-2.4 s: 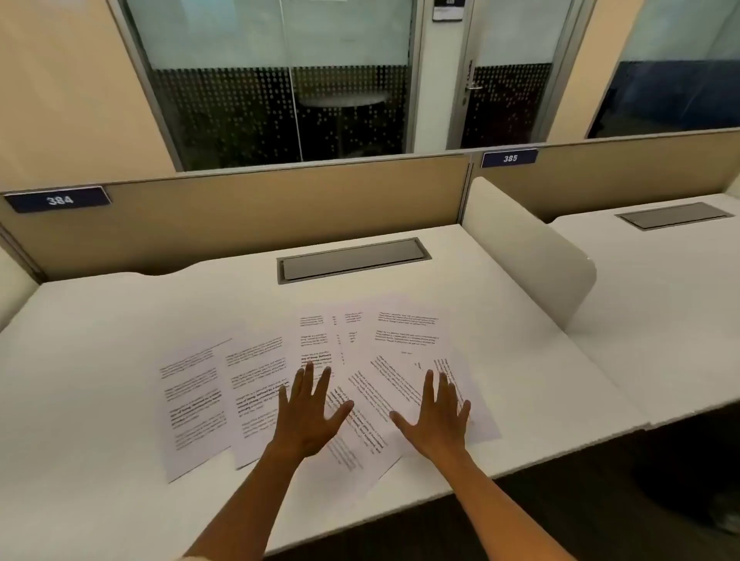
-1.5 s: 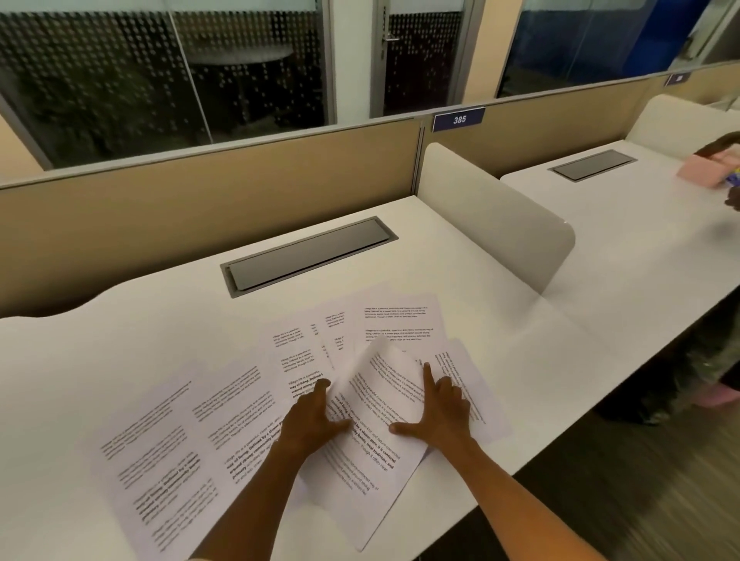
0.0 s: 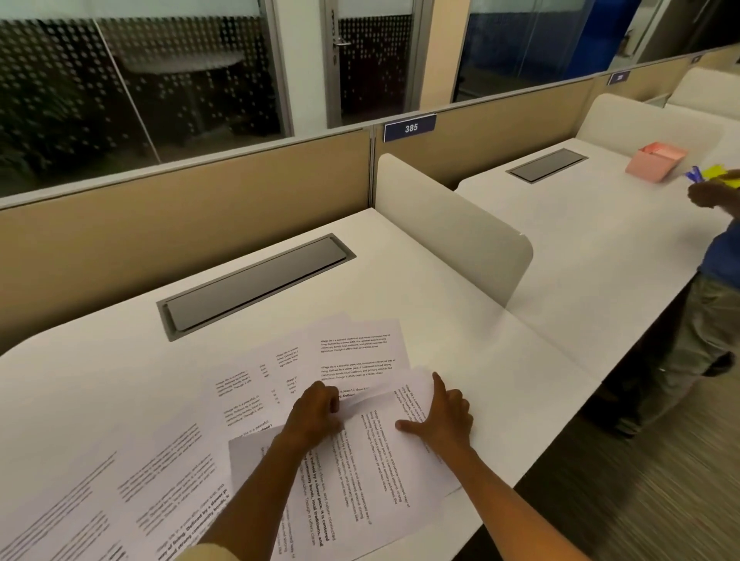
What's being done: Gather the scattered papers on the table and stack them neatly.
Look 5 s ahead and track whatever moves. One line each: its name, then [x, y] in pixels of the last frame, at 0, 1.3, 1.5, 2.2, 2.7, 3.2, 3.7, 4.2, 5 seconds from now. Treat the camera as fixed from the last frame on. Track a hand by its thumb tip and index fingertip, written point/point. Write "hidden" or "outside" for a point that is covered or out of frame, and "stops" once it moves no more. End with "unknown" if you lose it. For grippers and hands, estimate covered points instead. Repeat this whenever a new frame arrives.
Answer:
printed white papers: [361, 463] [350, 422] [348, 421] [334, 424] [334, 424] [327, 425] [304, 439] [290, 451] [253, 469]
left hand: [340, 421]/[335, 413] [310, 387]/[301, 388] [314, 383]/[295, 383] [295, 401]/[282, 395] [297, 386]/[281, 389] [293, 386]/[266, 393] [260, 415]/[220, 413] [122, 515]/outside [210, 457]/[159, 472]
right hand: [393, 422]/[438, 375] [381, 376]/[414, 356] [376, 372]/[411, 356] [355, 372]/[380, 350] [347, 366]/[380, 344] [341, 362]/[373, 344] [314, 392]/[346, 358] [305, 409]/[335, 359] [274, 432]/[304, 375]

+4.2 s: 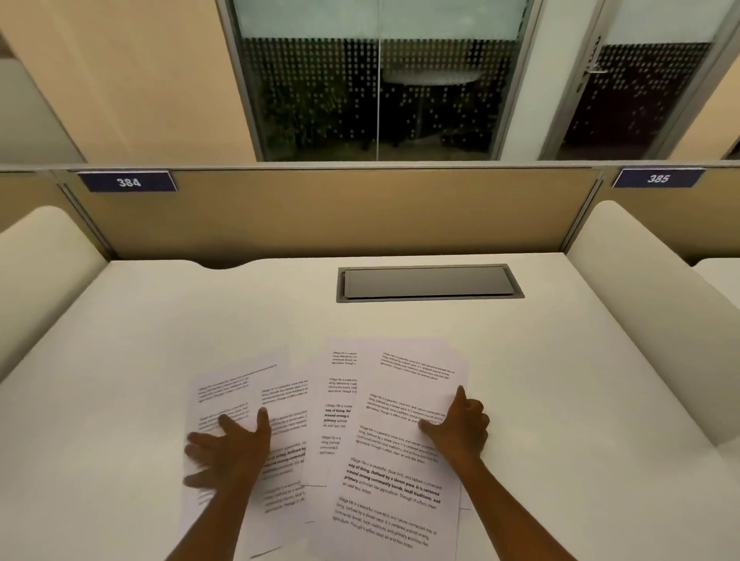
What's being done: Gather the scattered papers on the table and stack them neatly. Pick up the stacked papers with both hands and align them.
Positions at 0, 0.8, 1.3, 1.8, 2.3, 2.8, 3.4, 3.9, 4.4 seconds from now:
printed white papers: [391, 445] [358, 440] [356, 439] [364, 441] [360, 432] [353, 430] [353, 419] [362, 382] [369, 320]
left hand: [266, 412]/[225, 423] [333, 409]/[296, 396] [311, 402]/[286, 393] [340, 400]/[310, 393] [341, 388]/[318, 391] [329, 389]/[303, 384] [317, 400]/[317, 384] [324, 372]/[323, 357] [323, 320]/[324, 311]
right hand: [418, 418]/[464, 389] [385, 421]/[430, 386] [409, 423]/[443, 400] [387, 414]/[427, 396] [385, 406]/[423, 389] [386, 410]/[420, 391] [398, 412]/[432, 391] [400, 379]/[410, 365] [404, 321]/[414, 313]

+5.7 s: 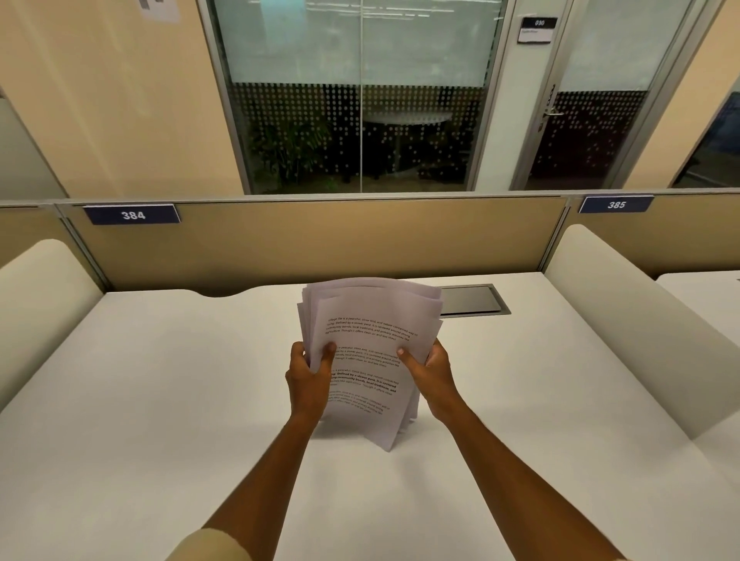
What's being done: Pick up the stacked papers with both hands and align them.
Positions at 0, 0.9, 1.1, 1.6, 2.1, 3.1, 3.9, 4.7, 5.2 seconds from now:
printed white papers: [369, 361] [369, 350] [367, 350] [360, 358] [366, 355] [368, 360] [372, 361] [372, 358] [371, 342]
left hand: [331, 344]/[319, 343] [333, 347]/[327, 341] [333, 345]/[326, 342] [328, 337]/[315, 336] [317, 312]/[330, 327] [311, 295]/[321, 316] [345, 362]/[318, 339] [339, 358]/[333, 350] [337, 342]/[336, 334]
right hand: [398, 347]/[408, 332] [401, 342]/[408, 327] [399, 343]/[408, 327] [387, 348]/[399, 330] [406, 318]/[409, 312] [425, 293]/[414, 314] [397, 366]/[415, 344] [399, 366]/[402, 353] [401, 343]/[404, 335]

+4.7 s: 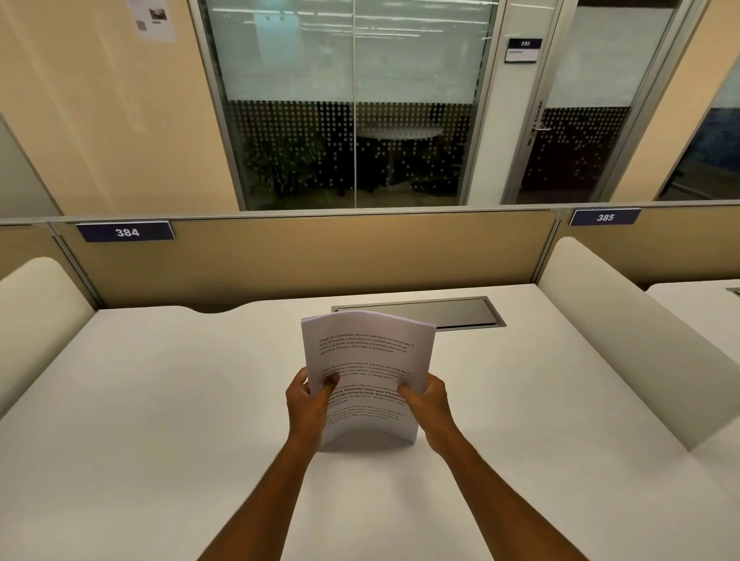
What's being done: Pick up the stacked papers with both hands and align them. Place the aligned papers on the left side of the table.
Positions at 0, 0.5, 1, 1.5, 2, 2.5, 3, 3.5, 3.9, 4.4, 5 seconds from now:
printed white papers: [369, 375] [368, 358] [370, 380] [370, 379] [375, 353] [365, 333] [386, 360] [387, 376] [377, 370] [373, 387] [373, 385]
left hand: [335, 375]/[329, 367] [333, 359]/[332, 351] [336, 394]/[334, 383] [336, 398]/[334, 387] [335, 359]/[337, 354] [326, 318]/[328, 324] [332, 343]/[316, 343] [322, 367]/[323, 361] [312, 368]/[314, 361] [305, 395]/[308, 383] [303, 402]/[306, 386]
right hand: [395, 382]/[399, 369] [397, 359]/[400, 351] [399, 390]/[407, 376] [398, 392]/[405, 377] [411, 346]/[422, 334] [427, 328]/[430, 310] [433, 335]/[431, 333] [444, 353]/[441, 347] [433, 362]/[434, 355] [427, 388]/[430, 373] [427, 390]/[431, 375]

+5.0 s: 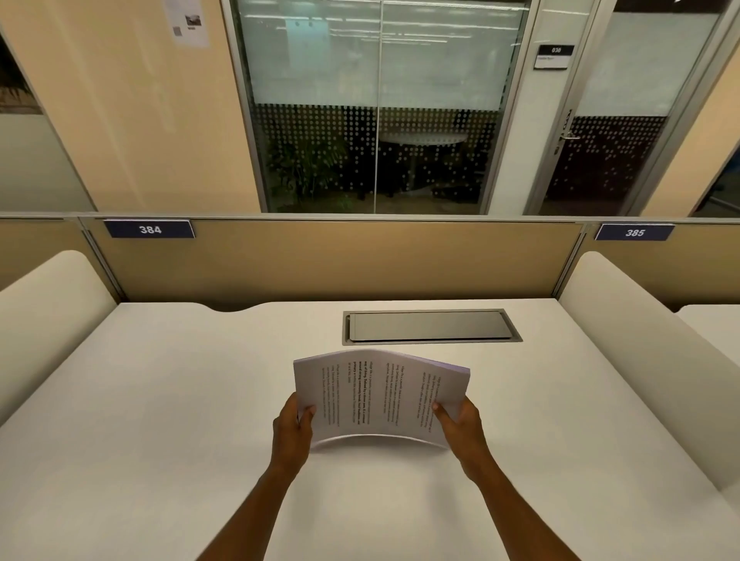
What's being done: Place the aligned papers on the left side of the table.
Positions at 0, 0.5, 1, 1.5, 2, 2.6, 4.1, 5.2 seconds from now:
printed white papers: [379, 396] [379, 402] [380, 361] [390, 347] [410, 360] [390, 372] [388, 355] [396, 386]
left hand: [308, 409]/[311, 392] [307, 419]/[310, 403] [306, 333]/[305, 341] [369, 295]/[363, 297] [352, 317]/[340, 315] [345, 368]/[350, 360] [330, 358]/[333, 363] [343, 358]/[333, 359]
right hand: [434, 405]/[440, 389] [434, 415]/[440, 397] [444, 376]/[452, 367] [431, 336]/[432, 332] [451, 338]/[449, 333] [431, 360]/[429, 351] [424, 373]/[433, 357] [448, 366]/[446, 362]

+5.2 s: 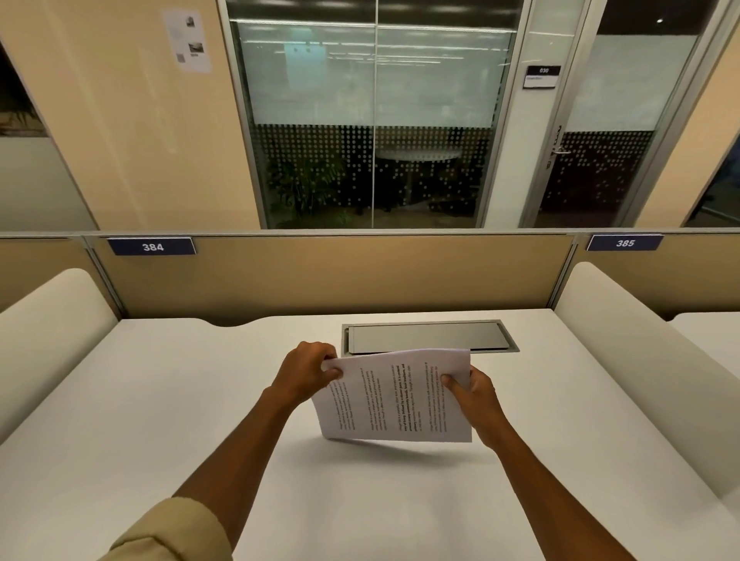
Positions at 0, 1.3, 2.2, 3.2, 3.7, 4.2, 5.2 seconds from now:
printed white papers: [394, 397] [384, 400] [381, 358] [400, 356] [400, 384] [395, 390] [305, 402]
left hand: [342, 370]/[331, 371] [320, 409]/[319, 398] [319, 336]/[324, 335] [353, 354]/[321, 339] [357, 408]/[361, 408] [352, 408]/[356, 405] [260, 419]/[259, 418]
right hand: [445, 376]/[443, 372] [437, 400]/[440, 389] [442, 370]/[453, 360] [447, 367]/[444, 368] [443, 398]/[440, 399] [440, 404]/[433, 404] [349, 415]/[348, 411]

